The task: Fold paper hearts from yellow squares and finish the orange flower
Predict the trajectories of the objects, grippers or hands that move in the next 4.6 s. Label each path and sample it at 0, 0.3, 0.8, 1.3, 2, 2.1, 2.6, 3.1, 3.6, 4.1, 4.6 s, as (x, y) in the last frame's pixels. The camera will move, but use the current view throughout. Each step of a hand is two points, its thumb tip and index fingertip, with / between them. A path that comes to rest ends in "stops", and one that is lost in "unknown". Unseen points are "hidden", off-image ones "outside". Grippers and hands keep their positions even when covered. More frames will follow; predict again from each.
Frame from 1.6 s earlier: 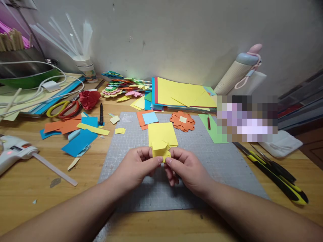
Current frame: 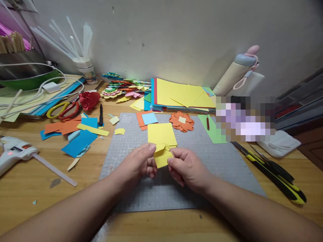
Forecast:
yellow origami paper heart: (163, 156) (161, 158) (162, 161) (159, 163) (161, 174) (162, 176) (152, 156) (158, 157) (158, 149) (159, 150) (162, 159)
left hand: (160, 148)/(160, 156) (165, 160)/(159, 163) (166, 164)/(159, 167) (166, 165)/(160, 166) (165, 166)/(159, 176) (166, 167)/(159, 177) (153, 150)/(151, 160) (155, 148)/(153, 159) (159, 150)/(157, 151) (160, 151)/(160, 153) (166, 159)/(163, 166)
right hand: (165, 161)/(172, 169) (167, 156)/(174, 164) (166, 159)/(176, 168) (166, 158)/(174, 166) (167, 167)/(171, 171) (168, 168)/(174, 171) (173, 161)/(174, 163) (164, 159)/(169, 164) (169, 147)/(166, 156) (163, 155)/(161, 165) (165, 155)/(167, 162)

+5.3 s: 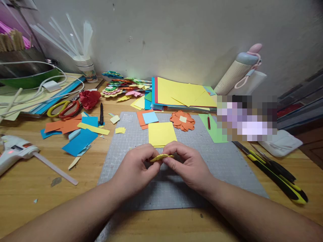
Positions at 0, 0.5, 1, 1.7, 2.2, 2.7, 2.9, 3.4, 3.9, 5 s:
yellow origami paper heart: (161, 157) (163, 159) (165, 158) (165, 157) (192, 139) hidden hidden hidden (199, 139) (199, 139)
yellow paper square: (163, 134) (163, 134) (163, 134) (163, 134) (163, 134) (163, 134) (163, 134) (161, 133) (165, 128) (164, 172)
left hand: (160, 160)/(157, 168) (164, 157)/(158, 163) (162, 156)/(152, 167) (162, 158)/(154, 169) (152, 152)/(155, 153) (151, 155)/(160, 150) (152, 156)/(160, 150) (151, 155)/(159, 151) (148, 149)/(154, 133) (147, 186)/(149, 193)
right hand: (165, 158)/(164, 159) (164, 158)/(168, 165) (165, 157)/(166, 163) (166, 155)/(170, 160) (191, 140)/(200, 143) (180, 133)/(180, 129) (174, 135)/(175, 130) (176, 130)/(180, 126) (174, 132)/(180, 122) (174, 174)/(179, 171)

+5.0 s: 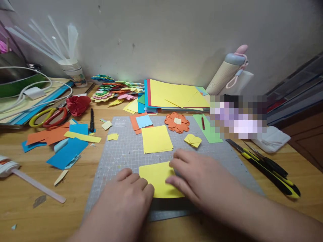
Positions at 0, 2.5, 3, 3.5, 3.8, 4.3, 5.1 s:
right hand: (171, 181)/(176, 177) (171, 182)/(172, 182) (175, 184)/(171, 177) (168, 191)/(167, 182) (160, 204)/(162, 193) (174, 197)/(170, 191) (180, 199)/(179, 202)

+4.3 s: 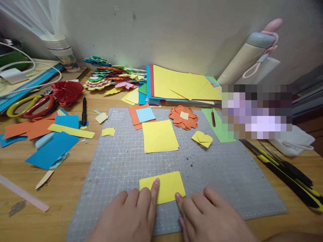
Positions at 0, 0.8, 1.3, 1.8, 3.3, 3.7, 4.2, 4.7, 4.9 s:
yellow paper square: (163, 189) (163, 187) (166, 187) (168, 190) (162, 189) (165, 191) (165, 189) (169, 183) (169, 183)
left hand: (139, 208)/(159, 190) (165, 224)/(172, 202) (167, 226)/(181, 207) (168, 219)/(182, 206) (124, 240)/(137, 235) (156, 205)/(155, 198) (156, 201)/(153, 179) (146, 186)/(154, 194) (144, 183)/(149, 197)
right hand: (179, 207)/(175, 198) (186, 210)/(184, 213) (190, 216)/(195, 225) (190, 217)/(197, 223) (192, 219)/(198, 226) (171, 209)/(177, 195) (171, 204)/(168, 181) (184, 184)/(183, 190) (189, 186)/(185, 188)

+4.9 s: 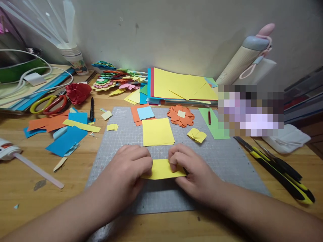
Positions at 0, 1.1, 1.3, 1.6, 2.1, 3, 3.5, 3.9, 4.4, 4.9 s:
yellow paper square: (163, 169) (158, 174) (158, 174) (158, 173) (159, 175) (157, 173) (187, 139) (182, 143) (185, 137) (186, 136)
left hand: (141, 168)/(145, 178) (145, 172)/(147, 175) (145, 171)/(147, 174) (144, 172)/(146, 175) (148, 171)/(161, 167) (137, 154)/(140, 156) (148, 174)/(158, 165) (151, 174)/(152, 168) (149, 168)/(152, 172) (152, 162)/(153, 168)
right hand: (181, 174)/(175, 173) (168, 171)/(158, 166) (176, 172)/(164, 168) (189, 172)/(175, 167) (176, 175)/(168, 170) (161, 189)/(165, 168) (185, 137)/(189, 152) (179, 149)/(186, 163) (180, 141)/(188, 155) (182, 141)/(189, 153)

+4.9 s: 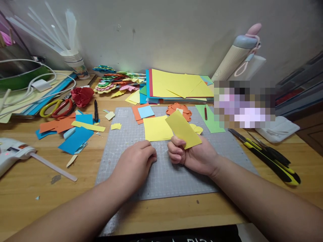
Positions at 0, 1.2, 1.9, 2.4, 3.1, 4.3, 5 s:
yellow paper square: (183, 130) (184, 129) (175, 144) (168, 158) (168, 159) (157, 164) (158, 160)
left hand: (154, 155)/(155, 160) (134, 130)/(129, 131) (137, 128)/(136, 116) (154, 151)/(159, 149) (152, 156)/(159, 128) (148, 179)/(150, 183) (153, 165)/(152, 169)
right hand: (180, 135)/(186, 145) (180, 138)/(187, 145) (172, 147)/(179, 160) (170, 145)/(155, 161) (162, 161)/(159, 160) (167, 179)/(164, 180) (168, 153)/(172, 158)

